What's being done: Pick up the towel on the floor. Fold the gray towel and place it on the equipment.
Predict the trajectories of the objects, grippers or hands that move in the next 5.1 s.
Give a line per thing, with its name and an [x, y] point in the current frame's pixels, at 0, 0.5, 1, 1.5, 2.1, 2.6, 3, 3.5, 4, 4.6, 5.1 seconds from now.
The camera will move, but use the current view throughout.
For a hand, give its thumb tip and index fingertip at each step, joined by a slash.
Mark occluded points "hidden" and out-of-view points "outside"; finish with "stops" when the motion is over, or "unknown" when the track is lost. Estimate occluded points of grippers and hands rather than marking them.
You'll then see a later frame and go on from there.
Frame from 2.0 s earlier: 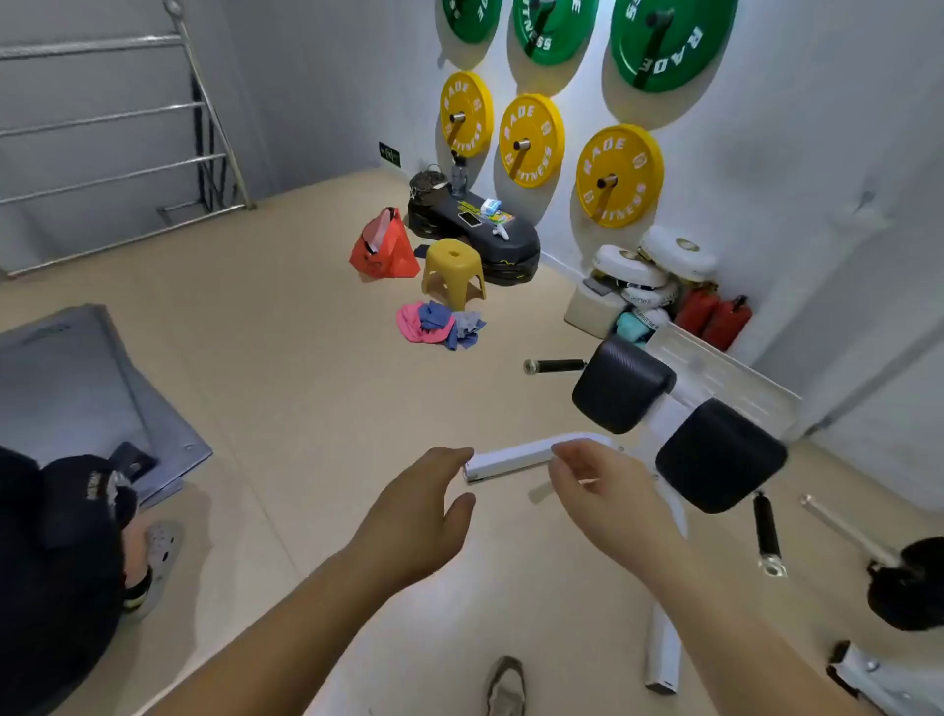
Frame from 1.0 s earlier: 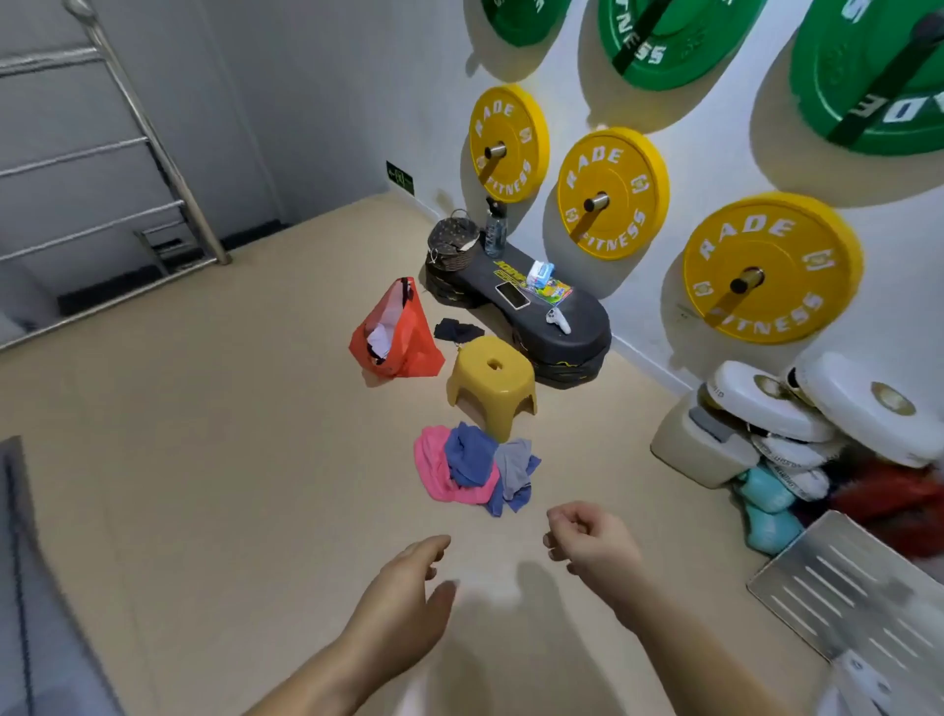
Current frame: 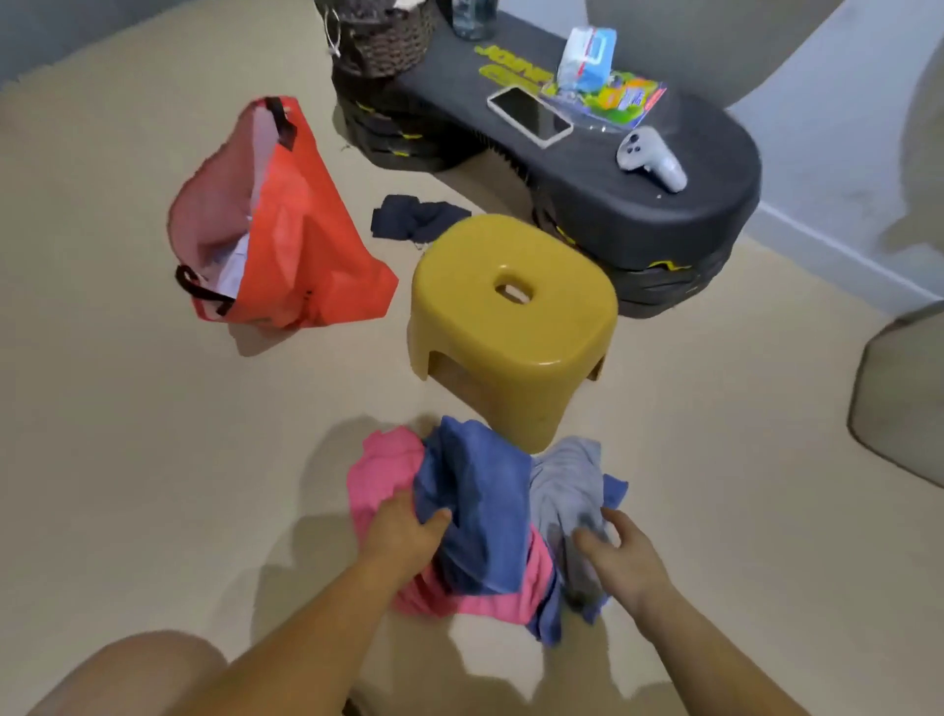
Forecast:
gray towel: [568, 502] [545, 505] [547, 435] hidden hidden hidden hidden hidden hidden hidden hidden
blue towel: [479, 502] [475, 507] [510, 513] hidden hidden hidden hidden hidden hidden hidden hidden
pink towel: [386, 495] [418, 500] [562, 612] hidden hidden hidden hidden hidden hidden hidden hidden
left hand: [447, 517]/[435, 503] [485, 523]/[476, 495] [529, 524]/[527, 470] unknown
right hand: [579, 531]/[590, 518] [506, 506]/[516, 506] [533, 469]/[527, 467] unknown

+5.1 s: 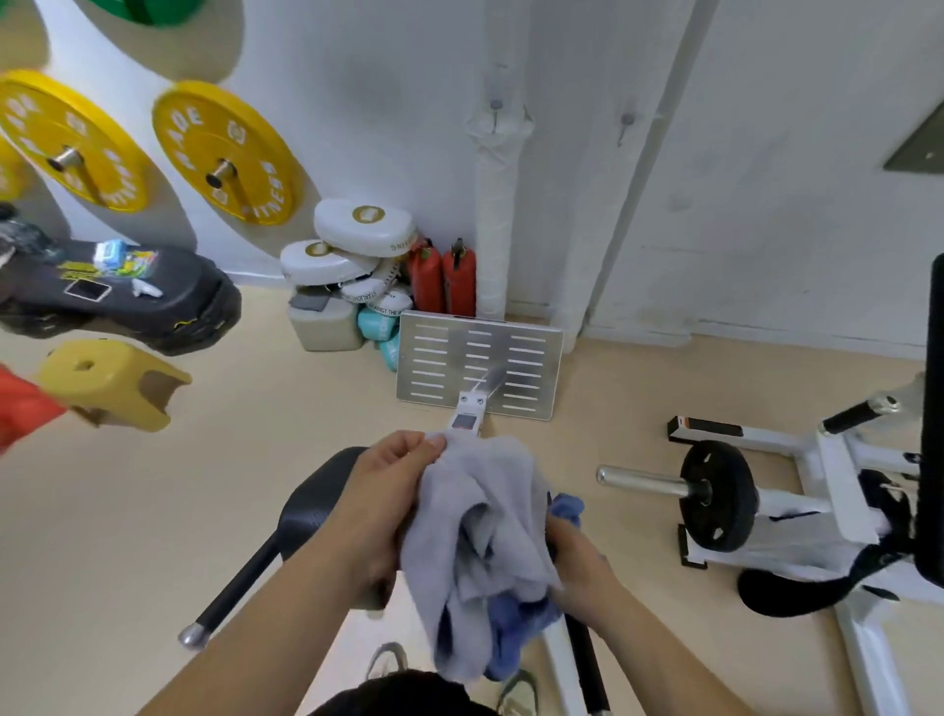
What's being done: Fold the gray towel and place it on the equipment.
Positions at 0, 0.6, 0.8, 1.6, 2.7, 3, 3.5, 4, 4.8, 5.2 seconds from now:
gray towel: [475, 539] [399, 557] [391, 540] [378, 539] [337, 483] [320, 408] [380, 423] [451, 487] [346, 551] [403, 528]
blue towel: [524, 613] [506, 560] [496, 561] [497, 555] [491, 592] stops
left hand: [448, 440]/[445, 457] [384, 510]/[374, 520] [375, 500]/[368, 506] [358, 498]/[350, 505] [339, 391]/[363, 323] [252, 365]/[228, 365] [354, 408]/[341, 322] [419, 457]/[446, 472] [390, 430]/[377, 412] [400, 503]/[402, 488]
right hand: [524, 561]/[515, 527] [461, 548]/[447, 544] [488, 544]/[496, 516] [455, 579]/[458, 558] [393, 387]/[393, 390] [424, 267]/[460, 280] [377, 333]/[424, 358] [481, 396]/[454, 396] [407, 463]/[369, 424] [471, 402]/[472, 432]

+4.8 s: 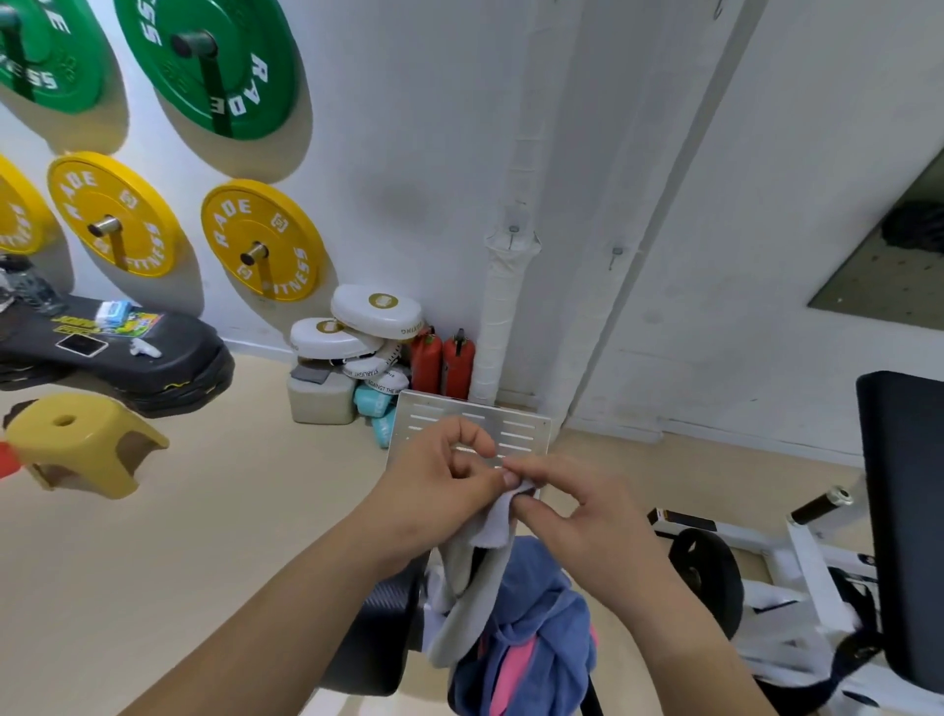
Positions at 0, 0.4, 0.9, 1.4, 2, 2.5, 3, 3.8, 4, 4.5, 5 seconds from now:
gray towel: [475, 568] [508, 556] [513, 548] [498, 590] [556, 549] [545, 539] [407, 516] [337, 591] [313, 628] [283, 629] [271, 649]
left hand: [511, 469]/[497, 456] [504, 535]/[500, 524] [427, 492]/[443, 492] [486, 498]/[500, 479] [421, 557]/[424, 566] [408, 529]/[411, 535] [341, 480]/[341, 517] [343, 537]/[358, 530] [335, 530]/[359, 529] [318, 547]/[331, 529] [320, 555]/[338, 551]
right hand: [519, 498]/[500, 462] [564, 453]/[567, 477] [635, 473]/[626, 465] [518, 506]/[499, 501] [643, 478]/[630, 476] [689, 465]/[678, 467] [487, 454]/[479, 444] [365, 544]/[355, 529] [349, 542]/[334, 536] [334, 562]/[285, 532] [341, 561]/[338, 524]

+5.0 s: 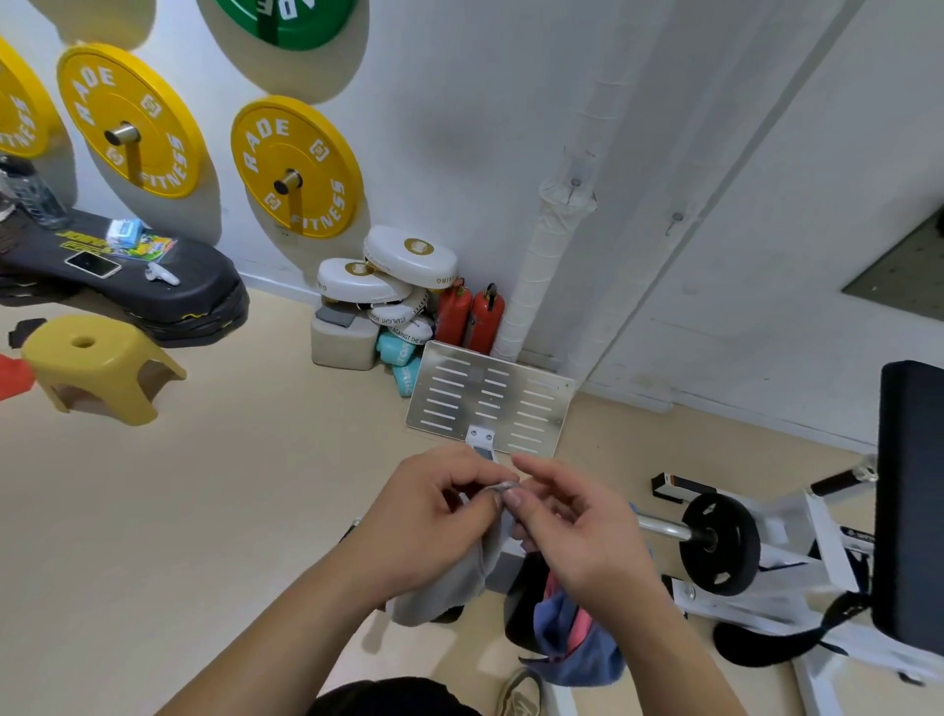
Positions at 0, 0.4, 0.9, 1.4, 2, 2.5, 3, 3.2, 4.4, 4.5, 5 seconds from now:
gray towel: [460, 573] [511, 565] [554, 514] [597, 527] [624, 571] [592, 488] [593, 444] [590, 456] [572, 457] [559, 472] [527, 484]
left hand: [499, 489]/[530, 486] [510, 507]/[506, 487] [458, 508]/[458, 500] [483, 520]/[492, 528] [566, 580]/[576, 585] [481, 430]/[497, 432] [459, 372]/[483, 365] [462, 376]/[473, 363] [456, 356]/[464, 359] [446, 361]/[451, 365] [449, 395]/[440, 420]
right hand: [508, 496]/[506, 462] [531, 480]/[531, 494] [656, 436]/[650, 449] [680, 461]/[668, 469] [676, 450]/[673, 473] [750, 447]/[741, 456] [749, 426]/[742, 433] [745, 426]/[737, 434] [721, 426]/[711, 432] [706, 424]/[695, 435] [644, 441]/[631, 453]

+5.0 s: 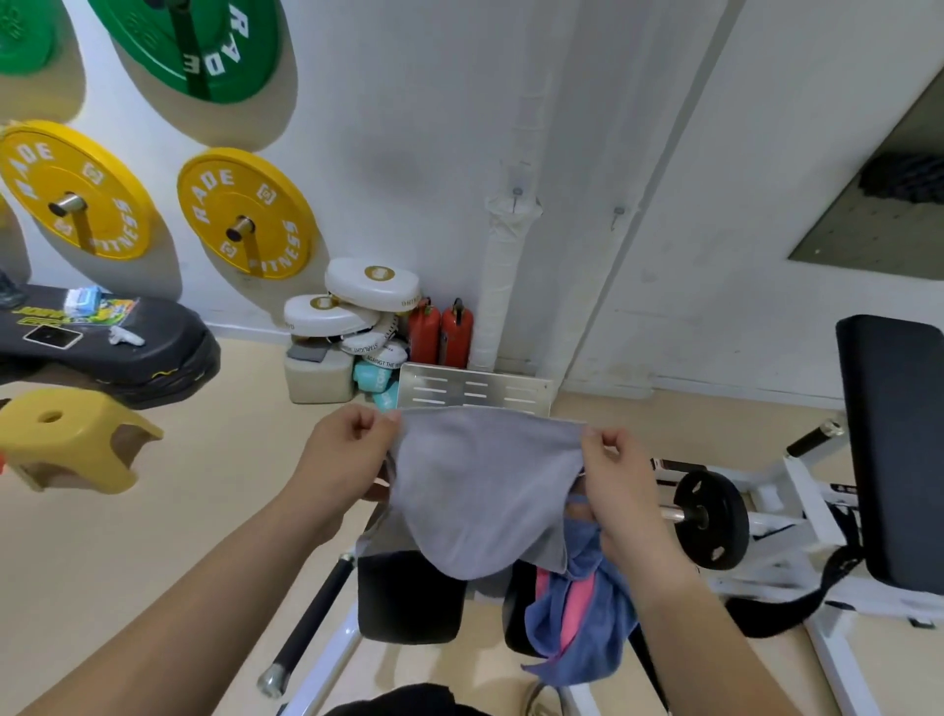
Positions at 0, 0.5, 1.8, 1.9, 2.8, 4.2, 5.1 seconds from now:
gray towel: [481, 487] [477, 535] [472, 505] [480, 491] [484, 541] [438, 564] [425, 547]
left hand: [394, 413]/[388, 438] [482, 453]/[502, 452] [428, 412]/[439, 402] [422, 414]/[434, 407] [448, 524]/[451, 495] [390, 501]/[389, 509] [389, 587]/[396, 557]
right hand: [588, 429]/[579, 442] [497, 462]/[493, 465] [525, 451]/[523, 426] [527, 440]/[521, 428] [499, 475]/[496, 444] [467, 551]/[466, 506] [446, 580]/[439, 536]

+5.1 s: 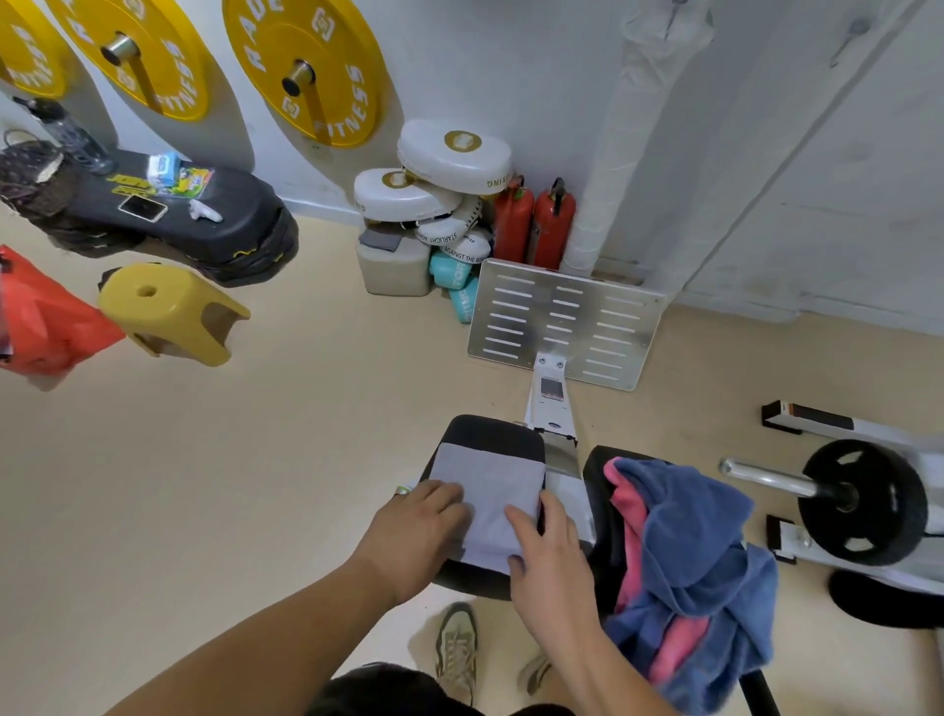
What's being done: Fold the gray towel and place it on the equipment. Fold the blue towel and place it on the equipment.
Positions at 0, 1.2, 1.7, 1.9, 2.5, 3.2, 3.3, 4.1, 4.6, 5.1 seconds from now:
blue towel: [693, 568] [693, 568] [693, 568] [693, 568] [693, 568] [716, 607] [743, 614] outside outside outside
left hand: [441, 564]/[451, 531] [449, 543]/[449, 528] [450, 509]/[460, 474] [464, 544]/[480, 495] [558, 553]/[568, 520] [782, 559]/[793, 600] [880, 563]/[924, 593] outside [788, 549]/[790, 567] outside
right hand: [510, 567]/[506, 513] [521, 529]/[525, 531] [535, 489]/[538, 450] [508, 535]/[508, 488] [598, 554]/[590, 540] [832, 639]/[851, 618] [879, 630]/[907, 592] outside outside outside

